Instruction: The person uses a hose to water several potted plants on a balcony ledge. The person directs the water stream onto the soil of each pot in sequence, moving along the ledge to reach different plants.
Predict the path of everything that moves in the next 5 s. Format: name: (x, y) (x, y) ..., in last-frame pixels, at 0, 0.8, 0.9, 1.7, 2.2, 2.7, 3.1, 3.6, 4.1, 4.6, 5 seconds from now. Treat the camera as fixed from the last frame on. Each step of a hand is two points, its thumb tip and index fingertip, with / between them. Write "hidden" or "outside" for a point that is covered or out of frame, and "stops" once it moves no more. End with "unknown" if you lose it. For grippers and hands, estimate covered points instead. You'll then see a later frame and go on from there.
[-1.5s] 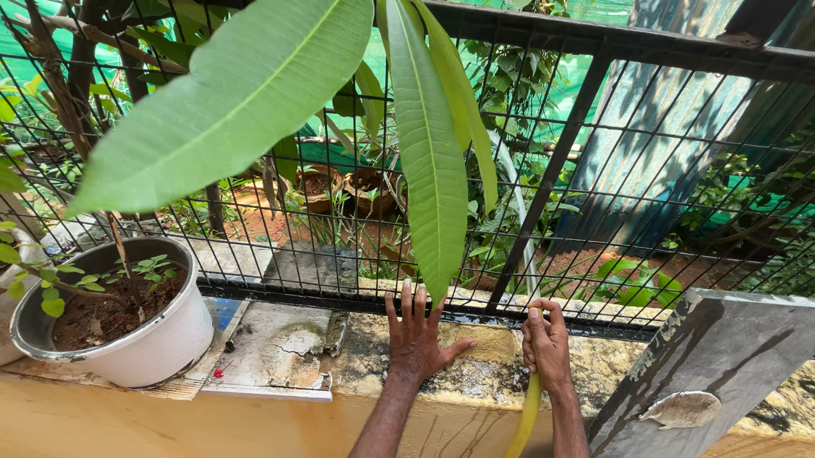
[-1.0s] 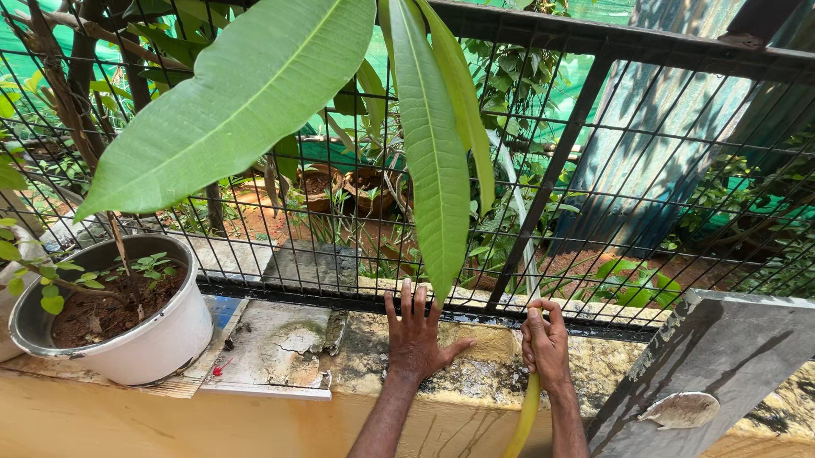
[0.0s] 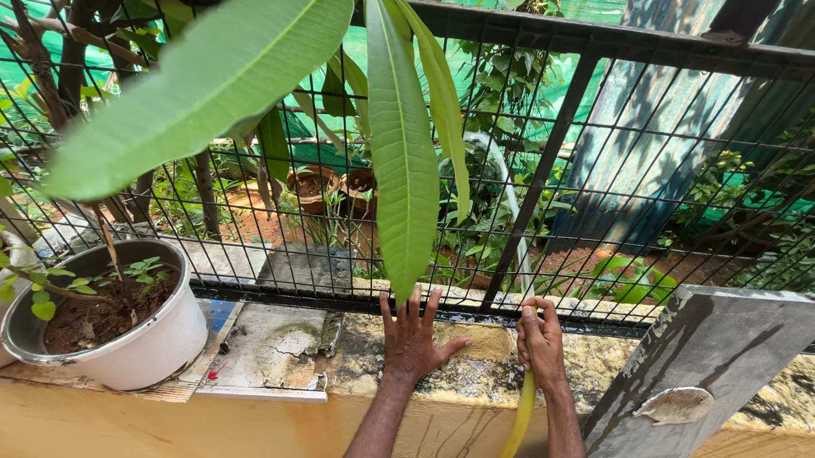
yellow garden hose: (526, 397) (525, 395) (524, 395) (460, 398) (449, 392) stops
left hand: (467, 343)/(434, 290) (465, 342)/(432, 291) (465, 343)/(432, 291) (453, 331)/(428, 287) (442, 337)/(427, 291) stops
right hand: (527, 311)/(522, 309) (525, 311)/(519, 310) (524, 311)/(519, 309) (448, 313)/(442, 311) (434, 306)/(430, 304) (433, 303)/(429, 302) (435, 302)/(432, 299) stops

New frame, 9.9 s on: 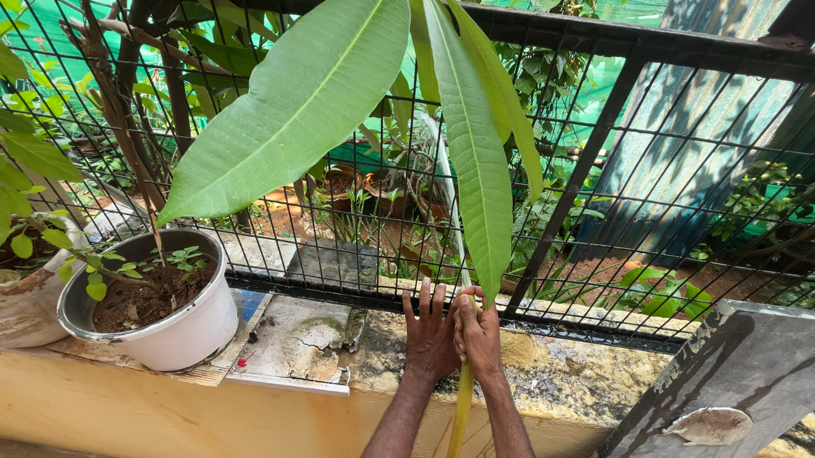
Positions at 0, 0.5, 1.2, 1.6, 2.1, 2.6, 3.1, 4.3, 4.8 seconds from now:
yellow garden hose: (465, 391) (471, 391) (457, 390) (487, 403) (556, 419) (526, 418) (449, 397) (244, 450) (303, 382)
left hand: (471, 334)/(455, 291) (471, 333)/(452, 296) (477, 330)/(452, 297) (487, 343)/(461, 292) (493, 352)/(465, 292) (485, 350)/(463, 294) (447, 348)/(440, 309) (70, 356)/(71, 336) (193, 277)/(198, 251)
right hand: (464, 299)/(460, 294) (447, 301)/(442, 298) (440, 300)/(438, 300) (495, 314)/(493, 309) (583, 338)/(585, 333) (541, 332)/(543, 326) (454, 327)/(460, 321) (216, 329)/(240, 318) (277, 283)/(295, 280)

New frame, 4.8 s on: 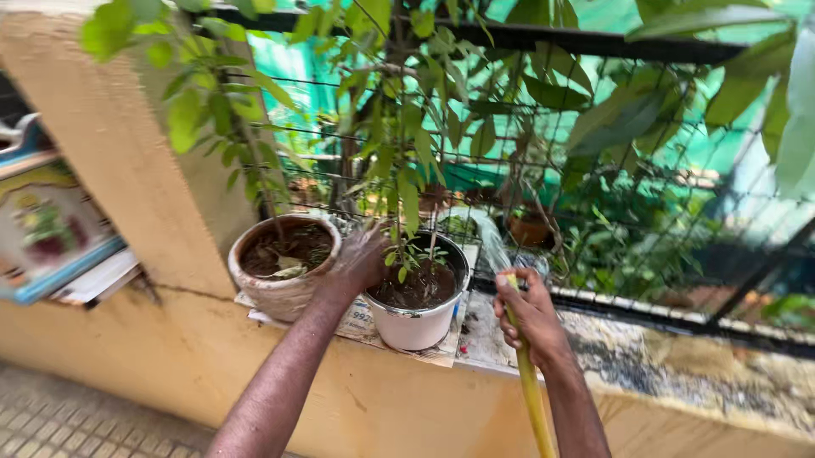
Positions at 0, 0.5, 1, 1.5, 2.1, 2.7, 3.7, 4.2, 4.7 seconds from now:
yellow garden hose: (527, 373) (515, 369) (523, 370) (520, 365) (520, 361) (521, 363) (522, 360) stops
left hand: (386, 267)/(389, 244) (382, 269)/(387, 244) (365, 261)/(369, 237) (362, 238)/(358, 211) (384, 220)/(382, 213) (388, 219)/(388, 207) (417, 247)/(418, 239) (395, 220)/(394, 213) (400, 218)/(400, 215)

